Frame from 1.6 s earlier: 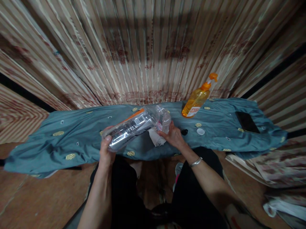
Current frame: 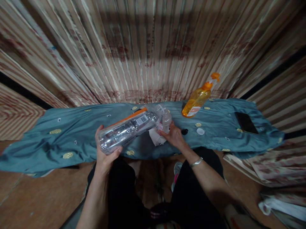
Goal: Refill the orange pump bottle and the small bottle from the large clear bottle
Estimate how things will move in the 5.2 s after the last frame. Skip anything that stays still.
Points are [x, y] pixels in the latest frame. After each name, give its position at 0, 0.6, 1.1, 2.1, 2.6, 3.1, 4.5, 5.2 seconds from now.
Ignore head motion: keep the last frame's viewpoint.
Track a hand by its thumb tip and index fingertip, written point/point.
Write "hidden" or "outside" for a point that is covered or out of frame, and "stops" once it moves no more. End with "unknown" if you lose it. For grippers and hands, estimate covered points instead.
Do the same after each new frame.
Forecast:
left hand: [122, 148]/[103, 126] [122, 147]/[110, 129] [120, 146]/[108, 129] [123, 146]/[108, 131] [123, 146]/[107, 131] [122, 146]/[104, 128] [121, 146]/[100, 125] [122, 145]/[104, 129]

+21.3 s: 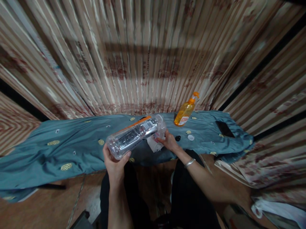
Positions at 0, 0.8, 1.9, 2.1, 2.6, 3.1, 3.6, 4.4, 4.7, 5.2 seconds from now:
large clear bottle with orange label: [131, 135] [131, 136] [132, 136] [132, 136] [130, 139] [129, 140] stops
left hand: [131, 150]/[112, 141] [129, 150]/[111, 140] [130, 150]/[111, 141] [130, 150]/[112, 141] [129, 150]/[110, 142] [128, 152]/[109, 144] [128, 152]/[109, 145] [127, 153]/[108, 145] stops

